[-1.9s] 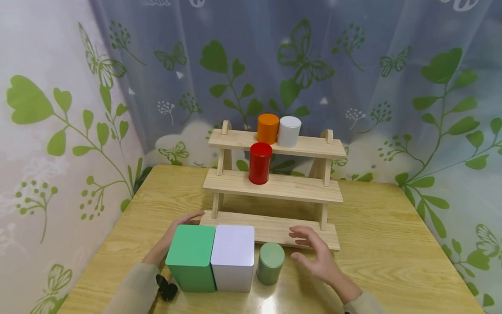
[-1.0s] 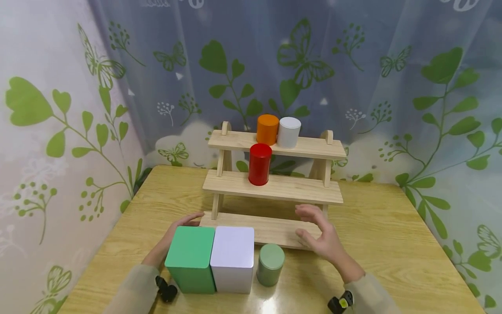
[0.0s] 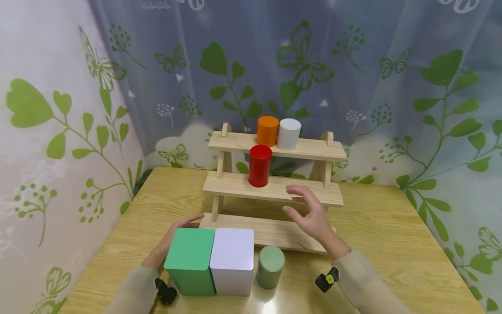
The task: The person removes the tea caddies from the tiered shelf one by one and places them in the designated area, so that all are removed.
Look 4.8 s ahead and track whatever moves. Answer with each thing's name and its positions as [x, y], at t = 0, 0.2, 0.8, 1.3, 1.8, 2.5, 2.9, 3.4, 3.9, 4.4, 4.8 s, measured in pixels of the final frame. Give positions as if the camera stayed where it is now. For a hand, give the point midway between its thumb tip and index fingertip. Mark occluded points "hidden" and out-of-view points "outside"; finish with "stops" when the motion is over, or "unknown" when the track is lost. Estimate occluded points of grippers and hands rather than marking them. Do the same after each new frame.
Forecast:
red cylindrical tea caddy: [260, 166] [260, 166] [260, 166] [260, 166] [260, 166] [259, 166] [259, 166] [260, 169] [260, 174] [264, 178] [272, 183]
right hand: [285, 197] [283, 194] [277, 181] [272, 170] [267, 162] [263, 155] [261, 155] [262, 158] [261, 165] [266, 169] [274, 176]

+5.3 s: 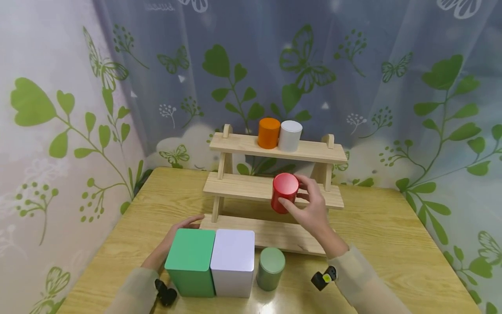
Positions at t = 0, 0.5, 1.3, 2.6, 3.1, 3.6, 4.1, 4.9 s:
red cylindrical tea caddy: [284, 193] [292, 203] [302, 224] [308, 253] [303, 265] [300, 268] [298, 271] [298, 271]
right hand: [285, 186] [292, 197] [303, 217] [311, 245] [306, 254] [303, 259] stops

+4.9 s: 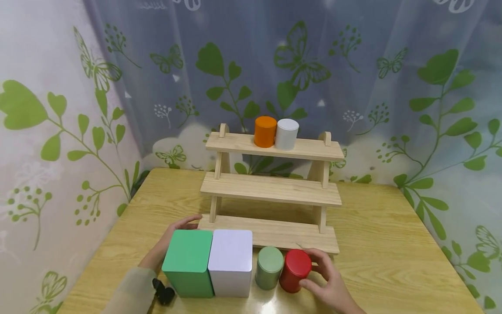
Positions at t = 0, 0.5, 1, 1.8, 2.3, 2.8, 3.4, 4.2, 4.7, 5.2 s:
right hand: [301, 259] [318, 248] [324, 237] [325, 219] [328, 210] [323, 205] [317, 196] [305, 169] [301, 151] [297, 138]

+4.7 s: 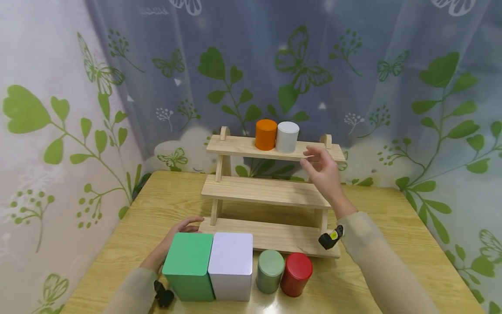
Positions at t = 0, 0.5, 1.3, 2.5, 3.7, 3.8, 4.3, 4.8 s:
white cylindrical tea caddy: [287, 137] [287, 137] [287, 137] [289, 139] [299, 148] [300, 150] [305, 159] [309, 171]
right hand: [302, 154] [298, 140] [291, 132] [291, 136] [301, 145] [302, 147] [306, 156] [310, 168]

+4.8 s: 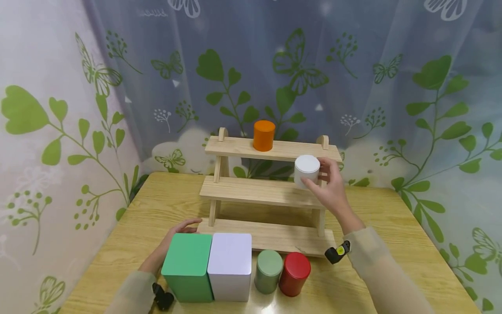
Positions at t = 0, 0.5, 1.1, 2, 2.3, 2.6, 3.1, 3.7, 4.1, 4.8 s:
white cylindrical tea caddy: [307, 172] [309, 183] [319, 199] [331, 231] [334, 243] [332, 255] [325, 270] [322, 277] stops
right hand: [308, 169] [310, 180] [319, 195] [332, 227] [335, 238] [334, 250] [327, 262] [323, 268] [322, 271] [333, 258]

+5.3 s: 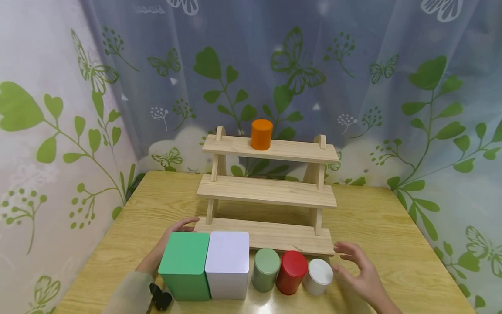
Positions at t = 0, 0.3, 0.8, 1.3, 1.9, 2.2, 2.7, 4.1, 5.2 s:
right hand: [331, 249] [329, 242] [325, 229] [316, 216] [308, 201] [303, 192] [294, 178] [275, 146] [265, 131]

